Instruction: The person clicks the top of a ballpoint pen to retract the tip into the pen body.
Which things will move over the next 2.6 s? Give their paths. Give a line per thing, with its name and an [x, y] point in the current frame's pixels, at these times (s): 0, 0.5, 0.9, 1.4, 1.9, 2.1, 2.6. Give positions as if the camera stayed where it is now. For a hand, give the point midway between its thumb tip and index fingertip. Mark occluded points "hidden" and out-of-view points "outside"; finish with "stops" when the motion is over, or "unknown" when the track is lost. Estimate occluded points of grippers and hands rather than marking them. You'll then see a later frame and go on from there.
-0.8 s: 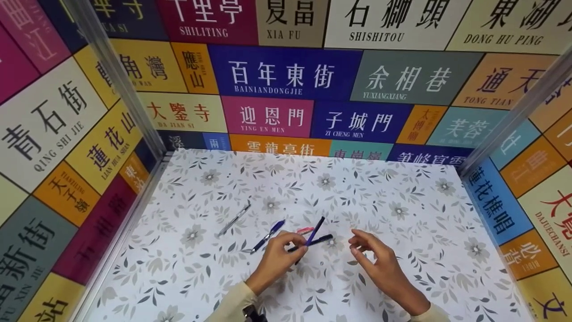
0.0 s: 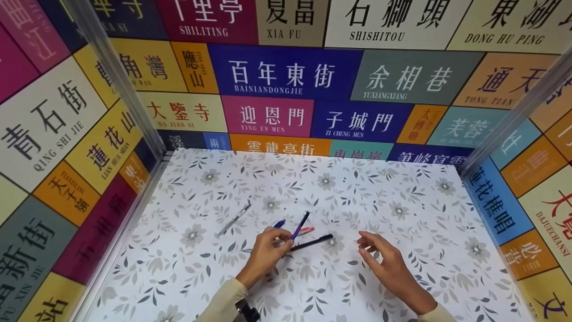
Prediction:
blue ballpoint pen with dark top: [296, 233] [288, 229] [281, 227] [276, 225] [270, 223] [267, 222] [262, 223]
left hand: [299, 235] [290, 232] [283, 231] [278, 228] [272, 226] [271, 226] [265, 225]
right hand: [362, 237] [367, 237] [370, 238] [371, 238] [375, 237] [377, 237] [381, 237]

